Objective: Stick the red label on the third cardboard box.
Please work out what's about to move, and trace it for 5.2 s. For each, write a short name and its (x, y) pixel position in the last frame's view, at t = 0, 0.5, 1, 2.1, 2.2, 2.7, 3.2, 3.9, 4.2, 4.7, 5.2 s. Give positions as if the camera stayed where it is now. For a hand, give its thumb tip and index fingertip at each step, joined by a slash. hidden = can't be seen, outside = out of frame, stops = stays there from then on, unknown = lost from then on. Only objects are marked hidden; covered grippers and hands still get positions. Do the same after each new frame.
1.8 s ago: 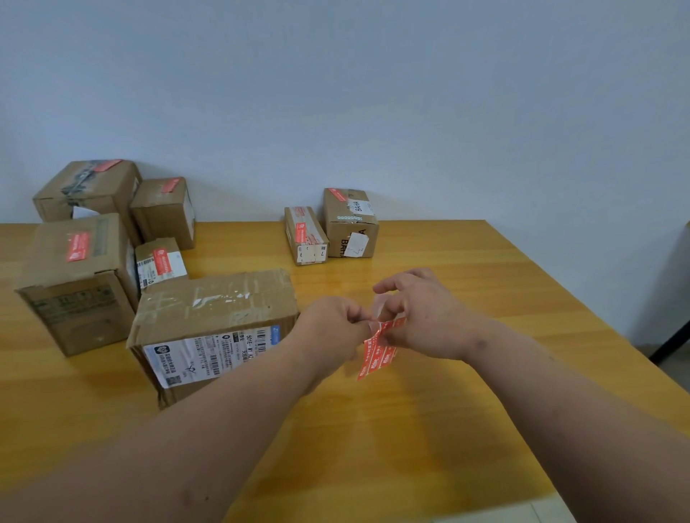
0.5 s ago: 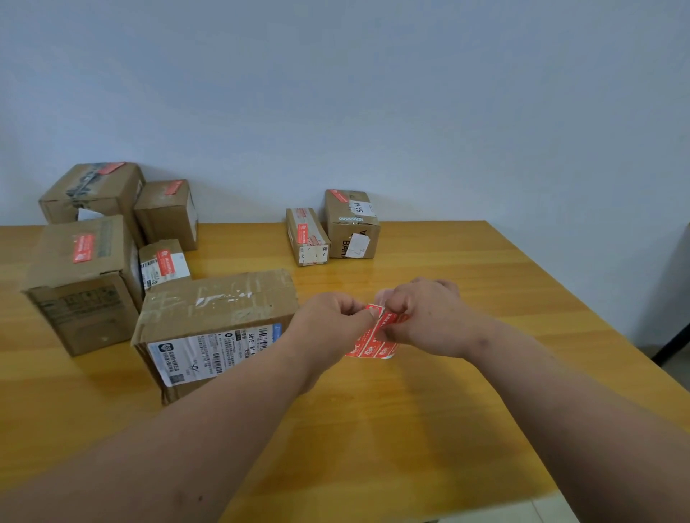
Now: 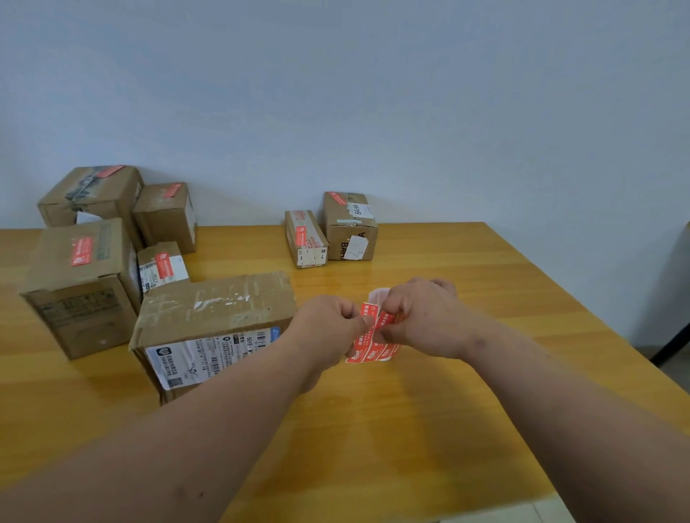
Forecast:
roll of red labels: (378, 333) (386, 337) (389, 339) (389, 338) (388, 341) (385, 340) (384, 340) (394, 347) (394, 347) (399, 351) (400, 356)
left hand: (369, 316)/(369, 334) (376, 307)/(375, 322) (378, 316)/(374, 333) (373, 312)/(374, 327) (373, 314)/(371, 331) (370, 314)/(372, 330) (380, 312)/(377, 330) (374, 323)/(374, 336) (372, 321)/(373, 334) (378, 328)/(376, 339) (370, 321)/(371, 333)
right hand: (373, 330)/(394, 335) (372, 337)/(381, 321) (376, 340)/(378, 330) (371, 343)/(373, 331) (374, 336)/(376, 329) (371, 341)/(371, 339) (370, 348)/(372, 344) (373, 342)/(374, 338) (367, 347)/(374, 338) (368, 351)/(367, 341) (372, 348)/(374, 344)

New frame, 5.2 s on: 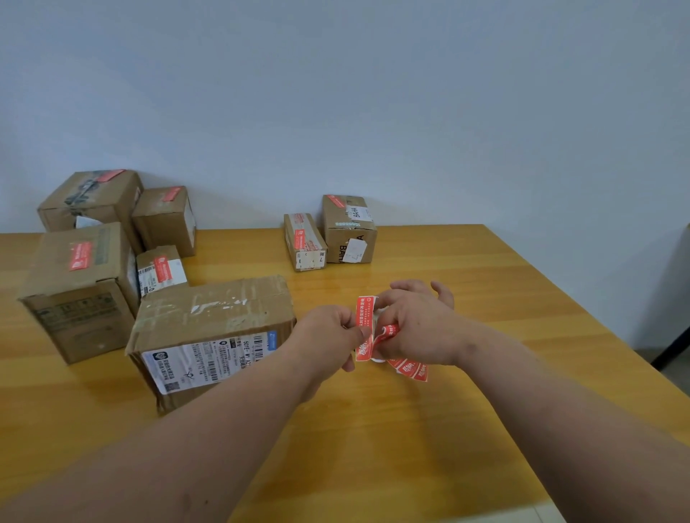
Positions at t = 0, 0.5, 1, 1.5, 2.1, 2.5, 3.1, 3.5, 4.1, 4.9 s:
roll of red labels: (397, 359) (395, 357) (397, 358) (391, 353) (391, 353) (392, 356) (381, 356) stops
single red label: (364, 327) (367, 325) (362, 322) (358, 318) (362, 318) (343, 330) (312, 321) (253, 307) (207, 273) (213, 262)
left hand: (367, 324)/(368, 336) (372, 340)/(372, 339) (368, 328)/(370, 331) (360, 326)/(364, 328) (357, 327)/(364, 331) (332, 345)/(341, 347) (300, 343)/(308, 345) (235, 310)/(238, 312) (207, 272)/(221, 264) (205, 257)/(217, 261)
right hand: (369, 350)/(371, 347) (365, 350)/(364, 342) (369, 353)/(371, 346) (372, 348)/(372, 346) (366, 352)/(366, 332) (349, 343)/(351, 277) (326, 293)/(314, 287) (274, 289)/(290, 302) (221, 266)/(220, 285) (216, 260)/(216, 275)

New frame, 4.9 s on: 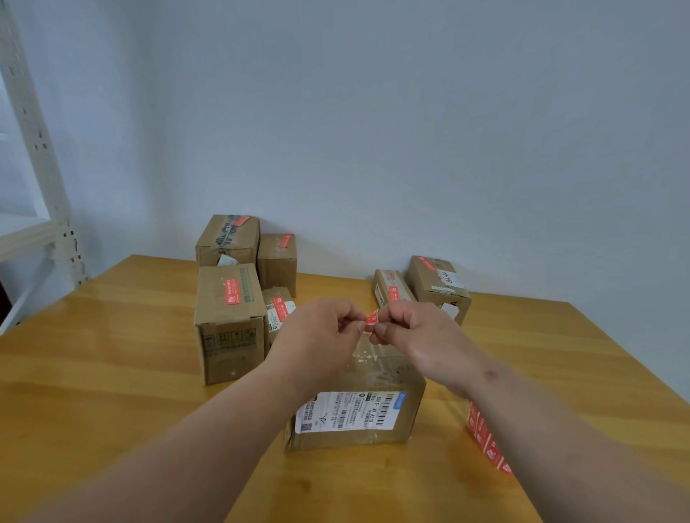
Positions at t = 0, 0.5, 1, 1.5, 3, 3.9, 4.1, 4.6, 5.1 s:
single red label: (369, 321) (371, 315) (374, 314) (377, 310) (347, 300) (375, 309) (374, 306) (370, 309) (390, 314)
white label backing paper: hidden hidden hidden hidden (420, 314) (458, 398) stops
left hand: (363, 317)/(371, 321) (366, 312)/(372, 310) (373, 311)/(380, 315) (376, 310)/(384, 309) (322, 286)/(322, 305) (350, 285)/(360, 299) (351, 282)/(359, 295) (352, 269)/(362, 302) (358, 308)/(352, 316)
right hand: (372, 321)/(368, 333) (369, 316)/(368, 331) (375, 315)/(370, 328) (378, 311)/(373, 323) (443, 315)/(446, 332) (421, 318)/(408, 322) (382, 309)/(381, 323) (388, 307)/(385, 313) (395, 323)/(386, 306)

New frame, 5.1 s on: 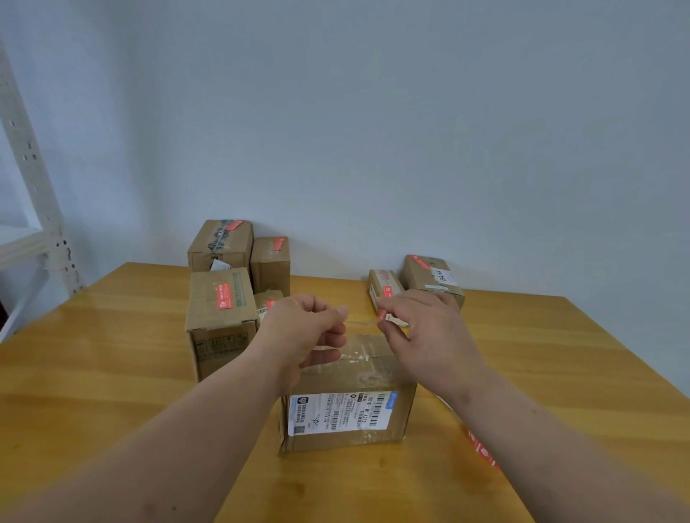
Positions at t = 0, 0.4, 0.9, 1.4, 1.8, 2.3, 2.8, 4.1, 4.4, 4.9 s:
single red label: (378, 315) (361, 318) (358, 319) (348, 327) (349, 335) (344, 349) (344, 354) (347, 359) stops
left hand: (346, 310)/(340, 318) (339, 311)/(338, 298) (336, 312)/(336, 309) (327, 323)/(329, 326) (324, 335)/(326, 331) (325, 336)/(321, 321) (330, 342)/(323, 326) (329, 349)/(321, 326) (328, 348)/(320, 325) (347, 340)/(327, 322)
right hand: (383, 324)/(374, 307) (390, 287)/(398, 287) (372, 318)/(370, 316) (366, 319)/(357, 320) (364, 324)/(359, 330) (367, 335)/(362, 336) (370, 339)/(361, 342) (364, 344)/(360, 339) (366, 341)/(365, 337) (350, 340)/(368, 322)

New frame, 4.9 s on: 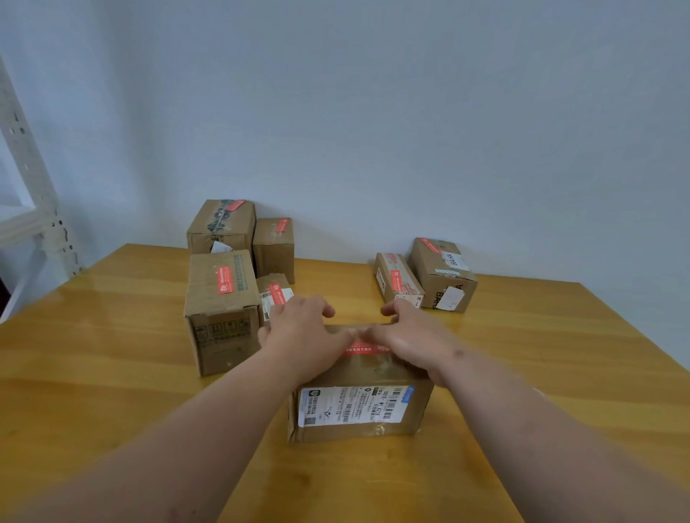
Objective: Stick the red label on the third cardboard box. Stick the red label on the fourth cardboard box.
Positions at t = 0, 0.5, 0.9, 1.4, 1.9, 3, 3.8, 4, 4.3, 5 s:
single red label: (359, 348) (360, 350) (361, 352) (361, 351) (365, 355) hidden (341, 271) (324, 278) (324, 273) (324, 273)
cardboard box with white and blue shipping label: (359, 384) (359, 384) (359, 384) (359, 384) (361, 392) (355, 377) (331, 298) (318, 294) stops
left hand: (356, 327)/(334, 308) (367, 342)/(347, 326) (357, 345)/(344, 323) (348, 338)/(343, 322) (331, 335)/(340, 322) (309, 319)/(317, 331) (283, 280)/(271, 254) (265, 292)/(267, 268) (260, 264)/(253, 236) (208, 225)/(211, 234)
right hand: (358, 328)/(377, 308) (358, 348)/(368, 324) (370, 343)/(368, 322) (377, 341)/(367, 322) (381, 409)/(370, 325) (414, 351)/(401, 348) (313, 305)/(356, 266) (303, 294)/(334, 278) (298, 250)/(304, 249) (232, 230)/(231, 238)

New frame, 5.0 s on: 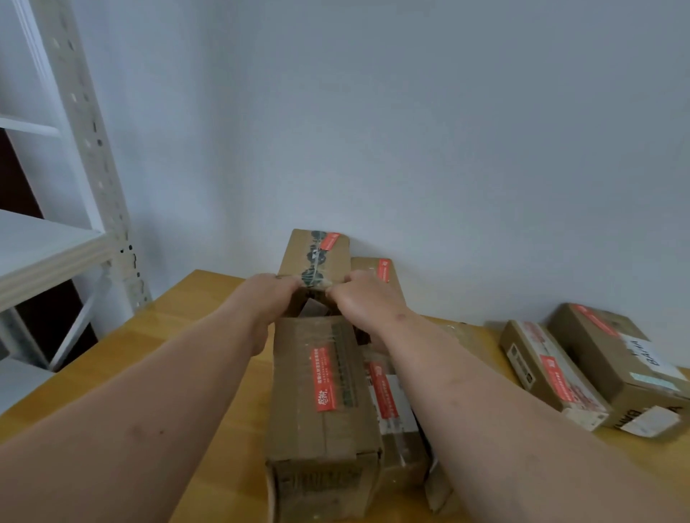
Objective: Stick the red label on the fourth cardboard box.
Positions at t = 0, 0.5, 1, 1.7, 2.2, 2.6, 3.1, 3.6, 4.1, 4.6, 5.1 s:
cardboard box with dark patterned tape: (315, 270) (324, 176) (613, 310) outside outside outside outside outside outside outside outside
left hand: (303, 279)/(305, 290) (267, 194)/(273, 197) unknown
right hand: (335, 289)/(331, 299) (327, 212)/(388, 188) (561, 392)/(662, 252) outside outside outside outside outside outside outside outside

